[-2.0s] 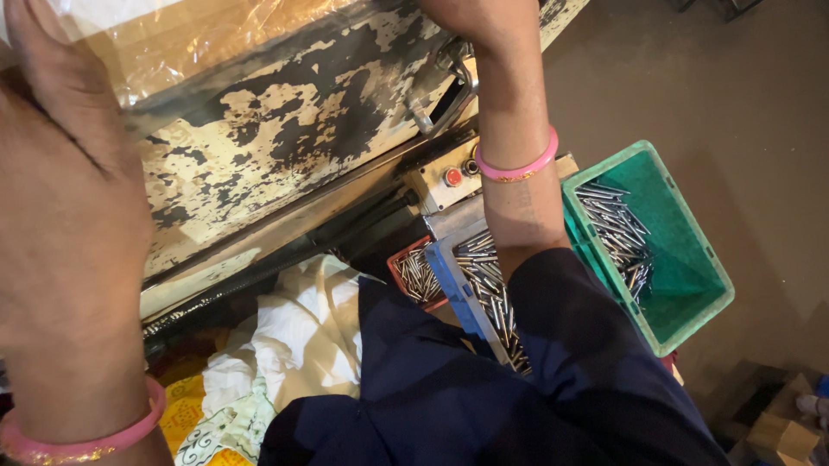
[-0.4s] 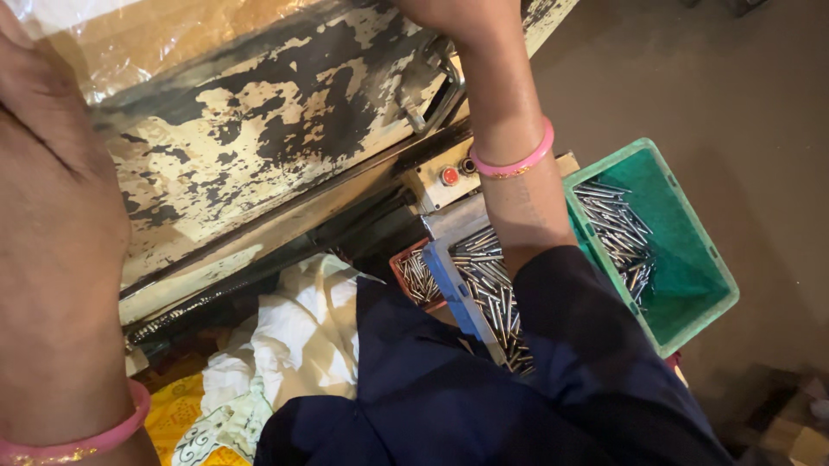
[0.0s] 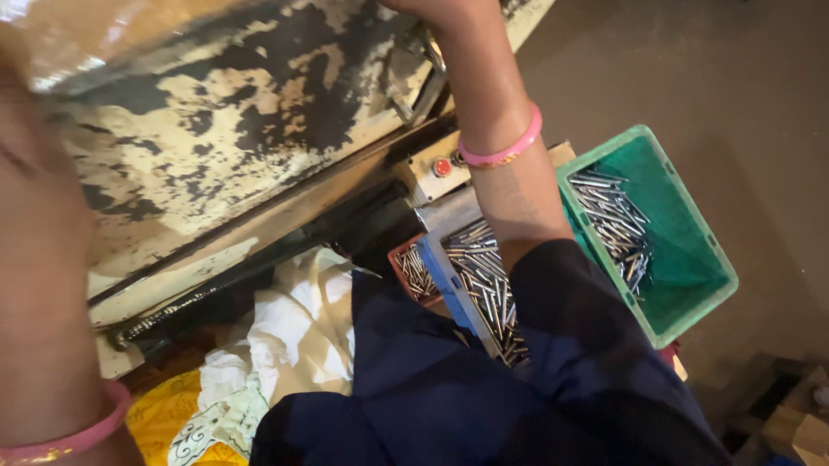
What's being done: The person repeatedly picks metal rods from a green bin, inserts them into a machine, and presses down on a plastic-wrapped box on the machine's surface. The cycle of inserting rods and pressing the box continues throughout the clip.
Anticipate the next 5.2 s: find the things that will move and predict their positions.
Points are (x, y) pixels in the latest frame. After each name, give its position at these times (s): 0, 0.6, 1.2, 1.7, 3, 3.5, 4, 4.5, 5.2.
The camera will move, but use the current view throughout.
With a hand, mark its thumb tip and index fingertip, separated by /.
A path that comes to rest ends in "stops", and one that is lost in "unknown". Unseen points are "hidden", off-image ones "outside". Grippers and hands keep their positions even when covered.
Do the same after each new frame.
sliding machine door with plastic-wrapped cardboard cover: (220, 104) (220, 104) (256, 126) (225, 117) outside outside outside outside outside
small steel rod: hidden hidden hidden (489, 222) outside outside hidden hidden hidden
black rotary switch knob: hidden hidden hidden hidden (11, 416) (11, 416) (11, 416) (75, 420) (122, 423)

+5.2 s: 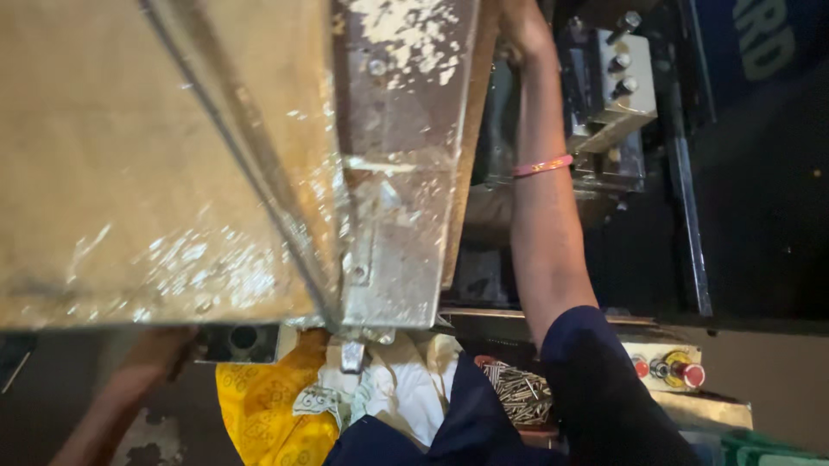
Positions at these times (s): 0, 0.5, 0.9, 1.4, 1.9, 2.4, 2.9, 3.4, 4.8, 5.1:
sliding machine door with plastic-wrapped cardboard cover: (220, 162) (220, 162) (220, 162) (192, 97) (338, 210) (459, 210) (470, 166) (527, 125) stops
small steel rod: hidden hidden hidden (441, 95) (547, 191) (666, 297) (797, 415) hidden hidden hidden
black rotary switch knob: (194, 344) (173, 328) (178, 329) (193, 332) stops
left hand: (200, 326)/(205, 336) (180, 320)/(181, 336) (207, 311)/(178, 298) (329, 251)/(282, 222) (311, 267)/(228, 217) (537, 314)/(492, 247) (633, 322)/(660, 257) (468, 85)/outside (509, 111)/(472, 12) (509, 111)/(472, 12)
right hand: outside outside outside (431, 111)/(436, 107) (559, 309)/(563, 296) (590, 334)/(596, 328) (784, 410)/(803, 402) (725, 96)/(768, 59) (676, 73)/outside (676, 74)/outside

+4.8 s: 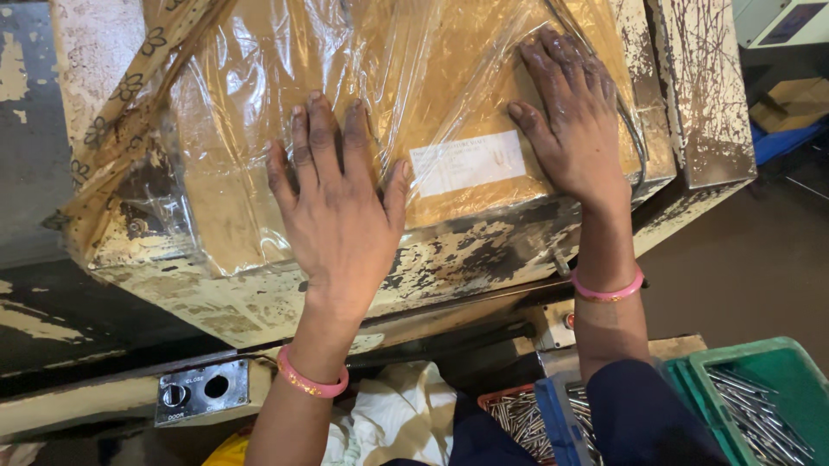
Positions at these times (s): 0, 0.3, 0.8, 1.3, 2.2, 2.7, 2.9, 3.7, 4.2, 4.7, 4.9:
left hand: (401, 161)/(349, 105) (402, 161)/(350, 105) (398, 161)/(346, 106) (395, 163)/(344, 107) (396, 165)/(345, 108) (395, 164)/(344, 107) (395, 164)/(344, 108) (390, 164)/(339, 109) (389, 165)/(338, 108) (385, 163)/(334, 106) (382, 162)/(330, 107)
right hand: (514, 105)/(530, 44) (514, 106)/(529, 44) (511, 105)/(526, 43) (508, 106)/(525, 45) (509, 107)/(525, 45) (508, 106)/(526, 45) (507, 107)/(524, 45) (503, 107)/(523, 45) (504, 106)/(521, 43) (498, 106)/(516, 42) (492, 105)/(512, 42)

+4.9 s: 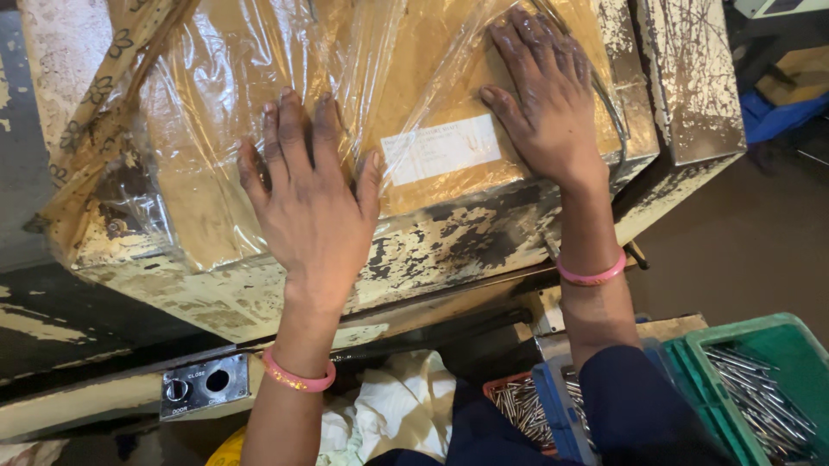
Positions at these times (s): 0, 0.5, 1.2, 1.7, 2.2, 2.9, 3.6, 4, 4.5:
sliding machine door with plastic-wrapped cardboard cover: (350, 136) (350, 136) (350, 136) (448, 250) (423, 253) (308, 298) (204, 238) (179, 220) (163, 230)
small steel rod: hidden hidden hidden hidden hidden (603, 382) (432, 213) (385, 109) (398, 95)
left hand: (373, 154)/(318, 101) (324, 153)/(272, 103) (461, 282)/(462, 244) (548, 242)/(539, 239) (548, 227)/(538, 233) (286, 312)/(276, 313) (273, 341)/(281, 359) (300, 361)/(309, 370) (298, 380)/(309, 392)
right hand: (483, 91)/(501, 24) (457, 94)/(471, 63) (543, 327)/(552, 302) (590, 427)/(580, 405) (643, 439)/(633, 426) (597, 392)/(600, 384) (411, 217)/(404, 211) (366, 87)/(362, 86) (387, 68)/(394, 60)

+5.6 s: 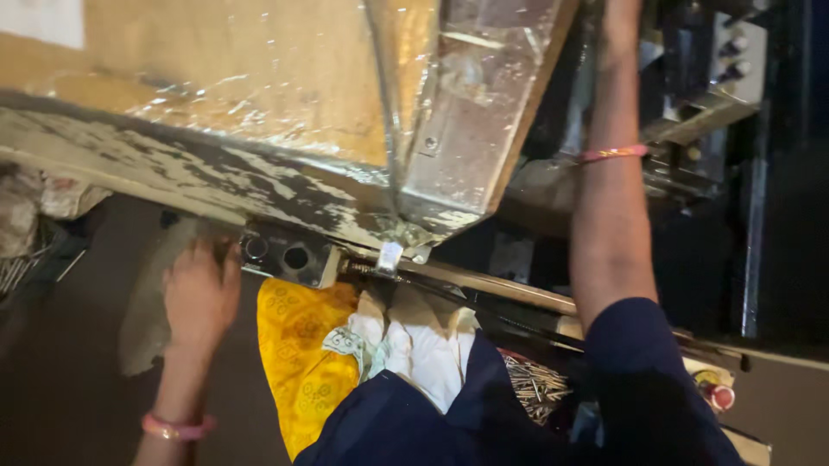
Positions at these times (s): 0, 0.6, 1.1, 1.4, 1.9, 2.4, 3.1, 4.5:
sliding machine door with plastic-wrapped cardboard cover: (278, 104) (278, 104) (278, 104) (278, 104) (278, 104) (297, 164) (433, 164) (611, 169)
small steel rod: hidden hidden hidden hidden (512, 12) (525, 192) hidden hidden
black rotary switch knob: (255, 247) (231, 259) (221, 265) (226, 264) (247, 260) stops
left hand: (238, 251)/(220, 241) (228, 262)/(227, 267) (215, 261)/(219, 276) (211, 268)/(201, 266) (299, 257)/(289, 224) (266, 203)/(262, 192) (440, 254)/(410, 184) (491, 107)/(471, 5)
right hand: outside outside outside outside outside/(496, 14) (511, 204)/(522, 203) (577, 365)/(580, 323) (749, 90)/(794, 68)

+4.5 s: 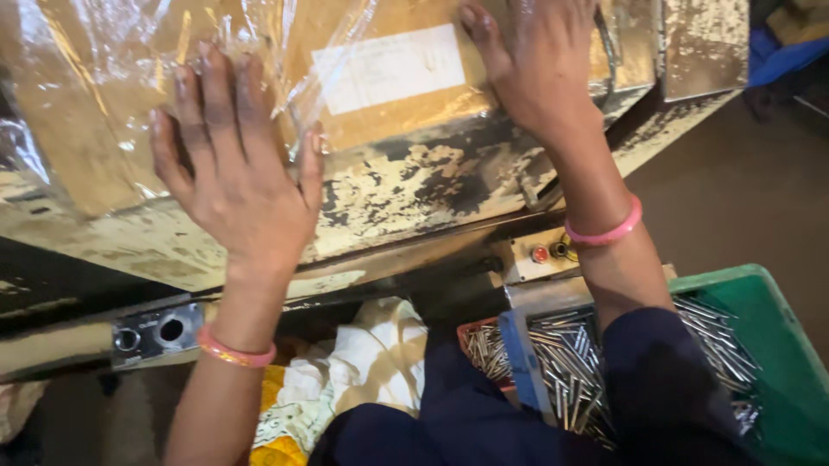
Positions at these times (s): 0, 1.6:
left hand: (304, 125)/(241, 60) (327, 132)/(284, 70)

